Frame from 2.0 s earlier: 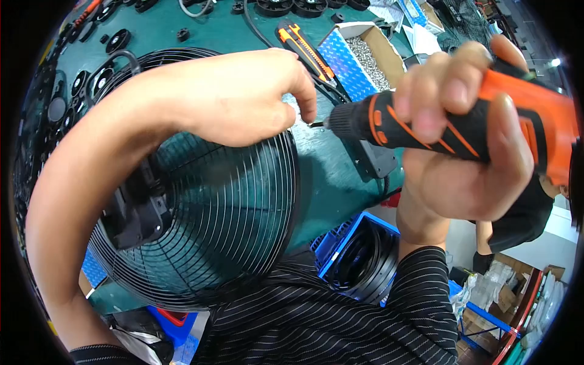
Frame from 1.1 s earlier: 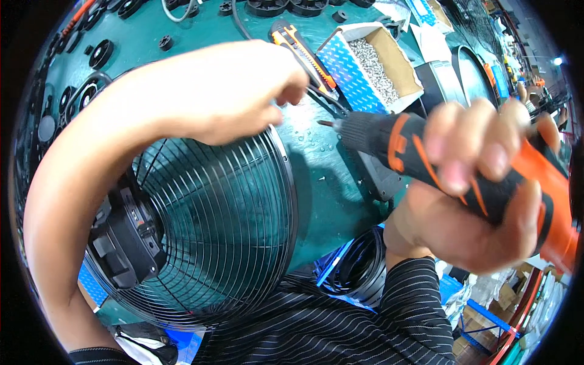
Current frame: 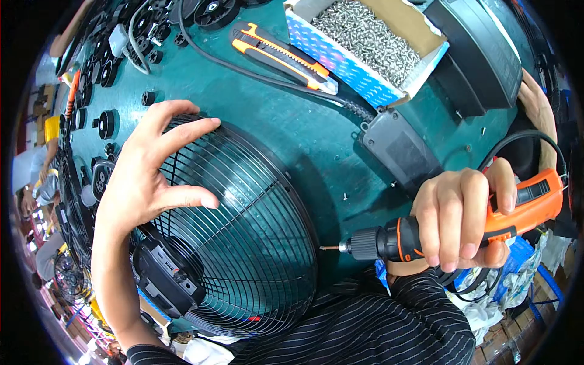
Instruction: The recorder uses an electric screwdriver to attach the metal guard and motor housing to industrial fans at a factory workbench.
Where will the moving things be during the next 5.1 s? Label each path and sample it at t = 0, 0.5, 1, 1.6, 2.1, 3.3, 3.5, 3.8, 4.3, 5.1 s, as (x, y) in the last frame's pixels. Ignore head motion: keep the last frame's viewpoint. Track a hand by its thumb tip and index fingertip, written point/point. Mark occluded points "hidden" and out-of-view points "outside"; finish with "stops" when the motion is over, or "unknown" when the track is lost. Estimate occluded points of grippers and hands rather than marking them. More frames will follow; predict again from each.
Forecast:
orange and black electric screwdriver: (452, 228) (452, 225) (483, 270) (498, 274) (520, 304) (510, 327) (508, 325) (500, 325) (378, 343) (271, 287)
small silver screw: (345, 196) (345, 196) (345, 196) (354, 214) (363, 231) (337, 278) (349, 274) (347, 225) (302, 181) hidden
left hand: (217, 217)/(205, 123) (218, 218)/(207, 125) (288, 181)/(316, 146) (334, 191)/(337, 186) (351, 225)/(351, 219) (325, 279)/(334, 267) (339, 275)/(342, 263) (328, 227)/(332, 217) (262, 182)/(296, 166) (272, 180)/(280, 169)
right hand: (495, 256)/(509, 198) (490, 260)/(505, 203) (493, 303)/(535, 247) (474, 276)/(508, 250) (516, 316)/(544, 272) unknown

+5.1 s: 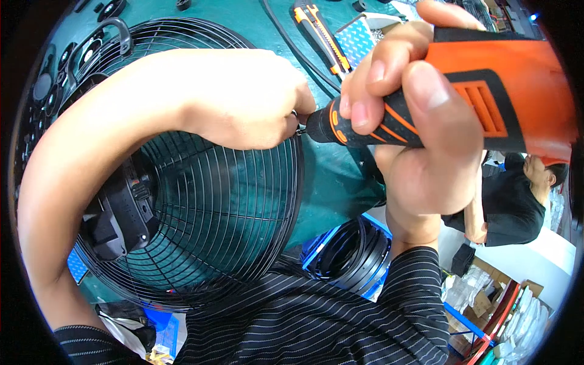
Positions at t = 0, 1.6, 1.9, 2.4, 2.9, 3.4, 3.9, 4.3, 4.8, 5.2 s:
orange and black electric screwdriver: (438, 105) (421, 222) (417, 250) (382, 281) (398, 224) (351, 278) (286, 332) (235, 363) outside (226, 361)
black fan guard with motor housing: (182, 173) (169, 187) (153, 174) (159, 181) (121, 185) stops
left hand: (285, 117)/(283, 117) (197, 292)/(165, 281) (161, 284)/(124, 259) (160, 284)/(129, 263) (57, 262)/(47, 257) (75, 241)/(76, 235) (103, 297)/(100, 288) (187, 308)/(191, 301) stops
right hand: (452, 88)/outside (402, 198)/(434, 169) (419, 238)/(448, 194) (369, 271)/(397, 218) (390, 217)/(418, 167) (409, 146)/(425, 116) (429, 200)/(428, 165) unknown

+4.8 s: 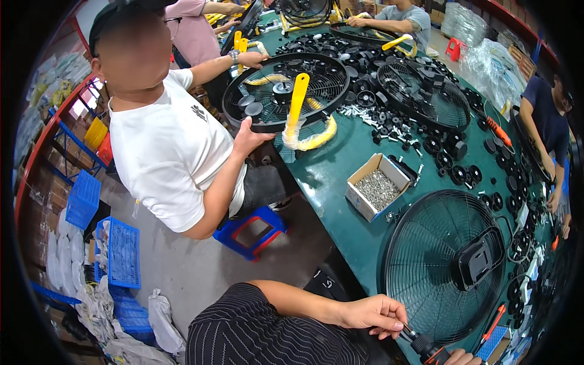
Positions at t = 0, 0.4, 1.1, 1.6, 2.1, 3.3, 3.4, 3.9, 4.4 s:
orange and black electric screwdriver: (440, 357) (433, 358) outside outside (459, 364) (475, 346) (477, 351) outside hidden
black fan guard with motor housing: (444, 266) (444, 266) (444, 266) (444, 266) (444, 266) (436, 284) (440, 277) (446, 269) (446, 270)
small silver screw: (404, 327) (401, 328) (409, 361) (431, 343) (431, 340) hidden hidden hidden hidden
left hand: (399, 326)/(401, 328) (397, 324)/(399, 327) (408, 355)/(409, 363) (409, 349)/(416, 353) (405, 351)/(415, 353) (383, 315)/(411, 295) (383, 315)/(410, 296) (385, 327)/(423, 312) (376, 194)/(377, 190)

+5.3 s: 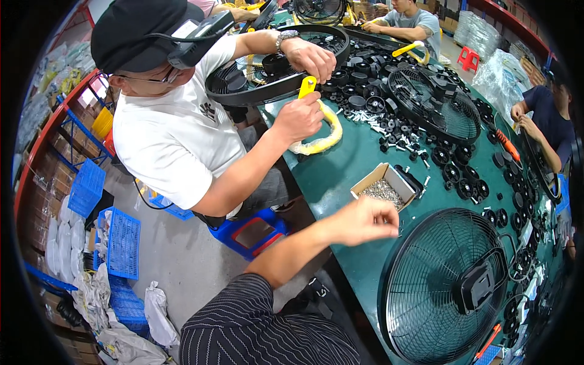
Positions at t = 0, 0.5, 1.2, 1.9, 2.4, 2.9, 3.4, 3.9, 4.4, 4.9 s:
orange and black electric screwdriver: hidden hidden outside outside outside outside outside (420, 359) (416, 346) (416, 346)
black fan guard with motor housing: (444, 285) (444, 285) (444, 285) (444, 285) (444, 285) (444, 285) (444, 285) (426, 290) stops
small silver screw: hidden hidden (390, 351) (388, 359) (378, 364) outside (399, 329) (397, 320) (396, 315) (396, 314)
left hand: (393, 236)/(391, 231) (386, 356)/(386, 353) (385, 353)/(382, 351) (383, 356)/(381, 356) (380, 361)/(376, 364) outside (375, 339)/(379, 316) (381, 336)/(381, 315) stops

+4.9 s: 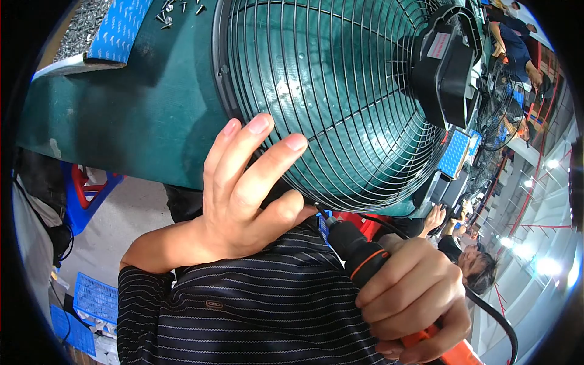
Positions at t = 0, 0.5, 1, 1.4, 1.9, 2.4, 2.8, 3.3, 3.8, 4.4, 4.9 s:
orange and black electric screwdriver: (401, 301) (396, 296) (452, 287) (464, 210) hidden hidden hidden (449, 157) (463, 243) (431, 270) (432, 272)
black fan guard with motor housing: (338, 96) (338, 99) (360, 87) (381, 74) stops
small silver screw: hidden hidden hidden hidden hidden hidden hidden hidden hidden (291, 221) (314, 216)
left hand: (313, 207)/(286, 197) (318, 209)/(287, 197) (301, 211)/(281, 196) outside (133, 0)/outside outside outside (313, 0)/(297, 7) (257, 221)/(264, 213) (305, 242)/(320, 233) (307, 223)/(307, 212)
right hand: (404, 357)/(414, 353) (408, 363)/(406, 358) (453, 318)/(466, 316) (476, 224)/(490, 186) (470, 206)/(482, 165) (449, 195)/(449, 176) (423, 177)/(420, 174) (429, 161)/(426, 151) (483, 252)/(491, 222) (468, 294)/(486, 258) (452, 305)/(475, 271)

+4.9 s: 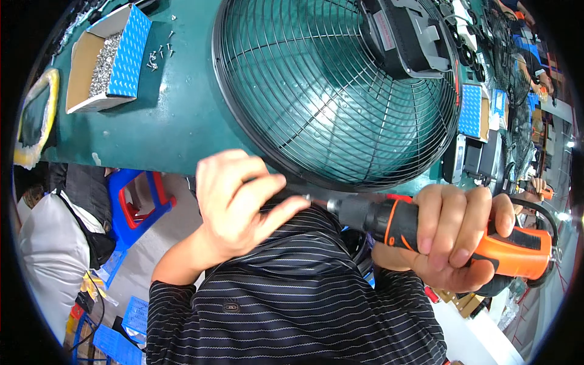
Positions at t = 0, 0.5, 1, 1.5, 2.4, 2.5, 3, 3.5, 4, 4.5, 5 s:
orange and black electric screwdriver: (443, 235) (426, 215) (412, 185) (393, 192) (471, 247) (486, 238) (443, 201) (481, 184) (472, 196) (476, 184) (473, 151)
black fan guard with motor housing: (338, 82) (338, 82) (333, 87) (331, 88) (329, 76) (329, 76) (350, 76) (345, 59) stops
small silver screw: (308, 197) (307, 176) (282, 169) (287, 171) (298, 175) (297, 175) (293, 174) hidden hidden hidden hidden
left hand: (298, 204)/(279, 183) (293, 182)/(279, 146) (274, 173)/(299, 119) (281, 171)/(307, 128) (285, 146)/(296, 101) (279, 138)/(284, 84) (241, 10)/outside (82, 77)/(79, 60) (122, 68)/(124, 65) (125, 68)/(126, 64) (106, 50)/(106, 44)
right hand: (483, 283)/(509, 222) (425, 310)/(488, 228) (449, 283)/(478, 158) (427, 282)/(457, 143) (480, 311)/(508, 289) (504, 299)/(530, 269) (433, 197)/(432, 178) (484, 168)/(494, 156) (464, 182)/(480, 169) (461, 175)/(482, 153) (478, 179)/(476, 162)

